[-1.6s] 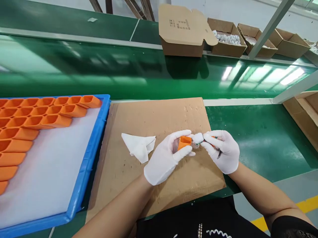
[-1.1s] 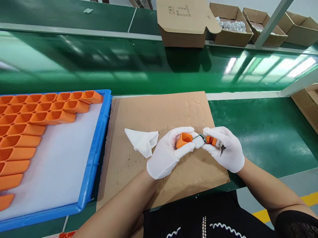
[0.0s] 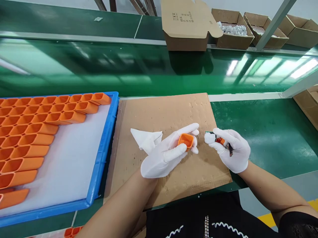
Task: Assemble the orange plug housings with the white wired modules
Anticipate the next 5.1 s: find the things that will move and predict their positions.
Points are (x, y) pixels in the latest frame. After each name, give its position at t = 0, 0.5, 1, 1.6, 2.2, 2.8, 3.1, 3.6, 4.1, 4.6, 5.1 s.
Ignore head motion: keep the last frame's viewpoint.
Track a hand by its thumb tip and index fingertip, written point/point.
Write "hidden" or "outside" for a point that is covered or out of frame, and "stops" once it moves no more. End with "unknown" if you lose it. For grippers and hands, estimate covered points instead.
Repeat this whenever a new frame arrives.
orange plug housing: (186, 141) (183, 135) (184, 135) (189, 140) (193, 144) (194, 146) (195, 146) (196, 147) (197, 148) (197, 149) (193, 142)
white wired module with orange plug cap: (213, 139) (213, 139) (211, 139) (210, 141) (207, 144) (205, 146) (205, 146) (205, 147) (203, 149) (202, 149) (201, 143)
metal tweezers: (231, 149) (230, 150) (229, 150) (229, 154) (226, 157) (224, 159) (222, 159) (220, 163) (216, 168) (214, 166) hidden
left hand: (188, 144)/(198, 128) (187, 139)/(189, 125) (191, 142)/(192, 122) (194, 142)/(199, 129) (200, 150)/(203, 129) (200, 150)/(205, 132) (199, 150)/(206, 132) (200, 150)/(208, 134) (199, 150)/(210, 137) (198, 150)/(208, 139) (201, 148)/(200, 133)
right hand: (212, 140)/(214, 130) (212, 142)/(215, 131) (211, 142)/(213, 131) (210, 144)/(212, 132) (207, 147)/(205, 135) (205, 148)/(202, 139) (204, 148)/(200, 138) (206, 149)/(202, 140) (203, 151)/(199, 144) (204, 150)/(196, 142) (204, 150)/(200, 132)

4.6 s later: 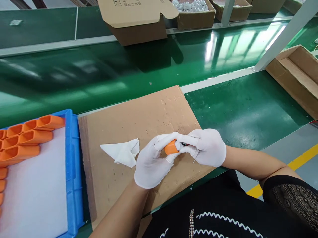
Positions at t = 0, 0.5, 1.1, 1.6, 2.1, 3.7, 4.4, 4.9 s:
orange plug housing: (171, 147) (168, 142) (176, 157) (175, 154) (177, 149) (165, 141) (162, 140) (165, 140)
white wired module with orange plug cap: (179, 145) (177, 139) (187, 157) (182, 167) (189, 158) (172, 136) (170, 134) (173, 134)
metal tweezers: (195, 158) hidden hidden (194, 159) hidden (202, 116) (186, 134) (189, 135)
left hand: (176, 148)/(179, 134) (179, 144)/(173, 130) (188, 159)/(190, 146) (189, 155)/(183, 135) (187, 149)/(182, 137) (178, 141)/(163, 134) (176, 139)/(161, 131) (178, 139)/(165, 133)
right hand: (181, 146)/(172, 140) (180, 146)/(172, 129) (177, 158)/(178, 157) (174, 157)/(182, 155) unknown

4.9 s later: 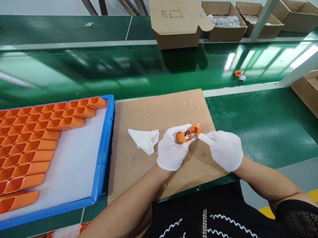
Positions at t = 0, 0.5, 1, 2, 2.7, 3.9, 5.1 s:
orange plug housing: (184, 136) (187, 137) (189, 137) (189, 137) (189, 138) (174, 139) (51, 95)
white wired module with orange plug cap: (192, 132) (195, 133) (196, 134) (196, 134) (196, 134) (180, 128) (46, 87)
metal tweezers: (205, 137) (203, 138) (203, 138) (205, 137) (204, 138) (215, 123) hidden
left hand: (195, 138)/(185, 130) (198, 140)/(187, 131) (199, 139)/(190, 130) (200, 140)/(193, 131) (198, 139)/(191, 132) (183, 122)/(192, 126) unknown
right hand: (211, 140)/(196, 136) (208, 141)/(194, 137) (208, 140)/(195, 138) (211, 140)/(201, 139) (208, 143)/(195, 139) (211, 122)/(209, 120) (240, 83)/(245, 78)

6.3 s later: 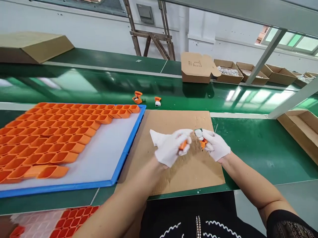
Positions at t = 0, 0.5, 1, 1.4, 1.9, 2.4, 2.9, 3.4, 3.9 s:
metal tweezers: (215, 130) (206, 148) (212, 142) (213, 142) (212, 144) (213, 143) (215, 143) (212, 150) (208, 156)
orange plug housing: (183, 145) (185, 148) (186, 148) (187, 145) (185, 144) (186, 144) (189, 143) (189, 148) (189, 151)
white wired module with orange plug cap: (201, 138) (194, 143) (200, 138) (202, 138) (201, 139) (203, 138) (205, 138) (200, 142) (199, 143)
left hand: (191, 133)/(192, 134) (199, 139)/(193, 146) (194, 139)/(194, 138) (191, 144)/(190, 134) (191, 141)/(188, 132) (192, 143)/(190, 133) (190, 140)/(191, 130) (192, 142)/(194, 136) (194, 148)/(196, 138)
right hand: (201, 132)/(196, 136) (194, 149)/(192, 137) (200, 143)/(196, 135) (201, 141)/(200, 133) (202, 141)/(199, 136) (203, 139)/(200, 132) (204, 140)/(203, 129) (201, 143)/(199, 134) (199, 142)/(197, 140)

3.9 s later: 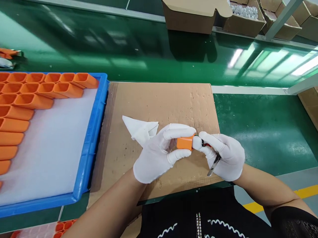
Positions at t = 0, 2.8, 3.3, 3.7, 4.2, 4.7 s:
metal tweezers: (214, 165) hidden (221, 144) (225, 143) (231, 142) (220, 168)
orange plug housing: (185, 143) (184, 135) (189, 140) (191, 143) (185, 141) (188, 142)
white wired module with orange plug cap: (199, 143) hidden (203, 132) (207, 130) (211, 128) (201, 145)
left hand: (192, 152)/(195, 136) (189, 138)/(184, 124) (195, 152)/(201, 132) (194, 156)/(200, 133) (190, 151)/(192, 132) (194, 149)/(197, 131)

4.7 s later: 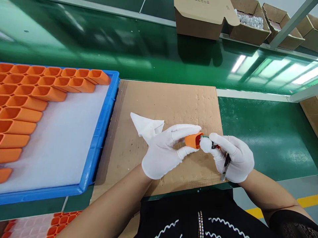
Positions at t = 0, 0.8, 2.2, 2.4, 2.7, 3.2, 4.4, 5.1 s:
metal tweezers: (226, 167) (219, 169) (232, 168) (228, 167) (223, 167) (216, 170) (224, 148) (203, 160)
orange plug housing: (194, 141) (196, 144) (194, 140) (195, 141) (195, 142) (196, 145) (198, 152) (196, 143)
white wired module with orange plug cap: (208, 144) (206, 145) (213, 144) (210, 145) (207, 144) (206, 146) (206, 154) (200, 141)
left hand: (199, 148)/(203, 131) (200, 149)/(206, 135) (196, 146)/(197, 130) (198, 145)/(201, 131) (199, 147)/(203, 132) (198, 146)/(204, 136) (200, 150)/(211, 144) (195, 142)/(203, 133)
right hand: (211, 146)/(208, 132) (214, 144)/(207, 136) (217, 144)/(212, 132) (214, 144)/(209, 135) (213, 143)/(208, 136) (216, 146)/(204, 138) (199, 161)/(195, 151) (204, 148)/(200, 132)

